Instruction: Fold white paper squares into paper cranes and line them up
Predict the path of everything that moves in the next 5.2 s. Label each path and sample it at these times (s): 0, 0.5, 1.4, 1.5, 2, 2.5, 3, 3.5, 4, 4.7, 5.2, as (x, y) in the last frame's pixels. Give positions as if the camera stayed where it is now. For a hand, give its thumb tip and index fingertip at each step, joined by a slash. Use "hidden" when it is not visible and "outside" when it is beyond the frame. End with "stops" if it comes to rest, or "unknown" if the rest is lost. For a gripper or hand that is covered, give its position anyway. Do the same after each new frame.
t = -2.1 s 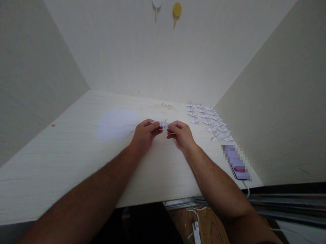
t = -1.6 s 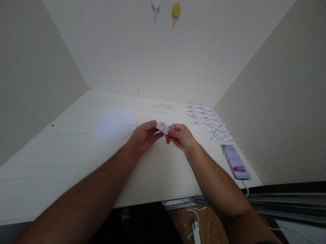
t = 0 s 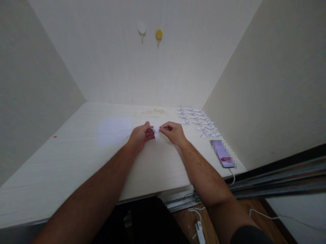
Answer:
white paper crane: (156, 131) (185, 128) (188, 127) stops
left hand: (149, 123)/(153, 128) (152, 125)/(154, 129) (156, 128)/(155, 131) (156, 128)/(155, 131) (156, 129)/(155, 131) (156, 129)/(155, 131) (157, 129)/(156, 131) (157, 129)/(156, 131) (157, 129)/(156, 131) (152, 130)/(152, 129) (124, 126)/(114, 125)
right hand: (160, 129)/(160, 129) (190, 126)/(190, 128) (193, 128)/(192, 130) (193, 128)/(192, 130) (192, 128)/(192, 130) (191, 128)/(192, 130) (192, 128)/(192, 130) (192, 128)/(192, 130) (185, 121)/(185, 125) (161, 124)/(160, 127) (160, 125)/(160, 128)

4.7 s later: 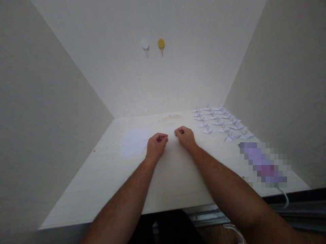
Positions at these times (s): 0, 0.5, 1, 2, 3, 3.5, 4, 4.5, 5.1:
white paper square: hidden (138, 140) (137, 138) (138, 137) (165, 134) (166, 136) (166, 135) (169, 136) (171, 136)
left hand: (167, 138)/(167, 137) (142, 137)/(134, 136) (139, 138)/(132, 138) (133, 137)/(129, 138) (160, 132)/(159, 134) (161, 133)/(159, 138) (163, 133)/(163, 138) (169, 137)/(169, 139) (166, 135)/(165, 138)
right hand: (176, 131)/(175, 134) (175, 132)/(175, 135) (175, 131)/(174, 134) (175, 132)/(174, 134) (172, 132)/(176, 137) (176, 129)/(176, 132) (172, 131)/(173, 130) (169, 135)/(170, 133) (167, 138)/(172, 132)

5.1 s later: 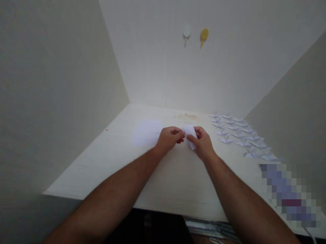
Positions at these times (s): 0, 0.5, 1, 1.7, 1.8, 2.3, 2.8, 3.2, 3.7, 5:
white paper square: (190, 135) (189, 137) (188, 138) (188, 138) (189, 138) (188, 139) (188, 143) (188, 141) (186, 140) (178, 131)
left hand: (185, 133)/(183, 135) (185, 133)/(182, 135) (185, 133)/(182, 135) (186, 133)/(182, 135) (186, 134)/(182, 135) (185, 134)/(182, 137) (185, 136)/(181, 138) (185, 135)/(180, 137) (182, 132)/(178, 134) (174, 125)/(172, 127)
right hand: (186, 136)/(190, 131) (184, 137)/(187, 132) (187, 133)/(187, 133) (187, 134)/(188, 133) (187, 134)/(188, 133) (187, 134)/(188, 134) (191, 131)/(191, 135) (191, 129)/(190, 136) (187, 133)/(187, 140) (184, 136)/(186, 147)

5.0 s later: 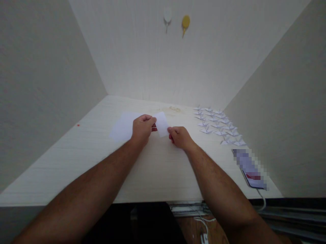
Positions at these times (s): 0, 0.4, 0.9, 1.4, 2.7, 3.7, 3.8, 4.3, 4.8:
white paper square: (161, 124) (172, 137) (168, 128) (165, 127) (167, 132) (168, 134) (168, 134) (168, 134) (166, 132)
left hand: (157, 118)/(154, 121) (169, 129)/(165, 131) (163, 123)/(160, 125) (160, 123)/(156, 124) (166, 128)/(165, 127) (168, 132)/(167, 131) (168, 132)/(168, 131) (168, 131)/(167, 133) (165, 127)/(164, 129)
right hand: (168, 128)/(170, 140) (174, 123)/(174, 132) (171, 126)/(171, 132) (173, 127)/(169, 118) (168, 131)/(172, 131) stops

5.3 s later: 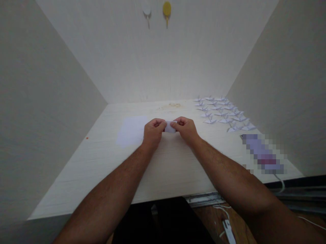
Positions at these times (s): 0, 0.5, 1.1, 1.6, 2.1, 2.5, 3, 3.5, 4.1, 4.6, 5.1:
white paper square: (170, 127) (169, 126) (165, 124) (165, 130) (164, 133) (165, 130) (166, 130) (169, 129) stops
left hand: (167, 123)/(165, 124) (165, 123)/(164, 124) (162, 121)/(161, 123) (167, 123)/(165, 121) (169, 125)/(165, 126) (166, 122)/(168, 125) (166, 123)/(169, 123) (168, 124)/(168, 122) (168, 123)/(167, 122) (171, 125)/(170, 126) (170, 128)/(168, 126)
right hand: (170, 124)/(172, 125) (172, 120)/(173, 126) (169, 124)/(168, 130) (170, 130)/(172, 137) (167, 130)/(170, 139) (170, 128)/(171, 137) (170, 126)/(174, 135) (168, 126)/(174, 126) (171, 123)/(172, 128) stops

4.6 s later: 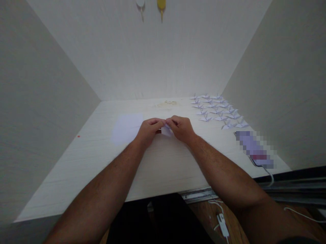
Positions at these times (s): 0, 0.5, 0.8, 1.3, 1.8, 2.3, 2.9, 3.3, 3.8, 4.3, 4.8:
white paper square: (167, 129) (166, 128) (165, 129) (165, 131) (164, 131) (160, 132) (159, 131) (160, 133) (160, 132) (161, 133) (155, 125)
left hand: (166, 122)/(166, 123) (165, 126)/(164, 123) (164, 125)/(163, 126) (163, 127)/(161, 129) (161, 127)/(159, 130) (160, 126)/(158, 126) (160, 126)/(158, 126) (162, 126)/(160, 127) (165, 126)/(162, 127) (165, 127)/(163, 129) (155, 120)/(152, 122)
right hand: (167, 120)/(168, 125) (166, 120)/(170, 125) (168, 122)/(172, 126) (168, 123)/(170, 126) (166, 125)/(166, 127) (168, 128)/(164, 127) (169, 128)/(165, 127) (166, 127)/(166, 128) (166, 127)/(165, 122) (165, 128)/(166, 128) (172, 118)/(173, 122)

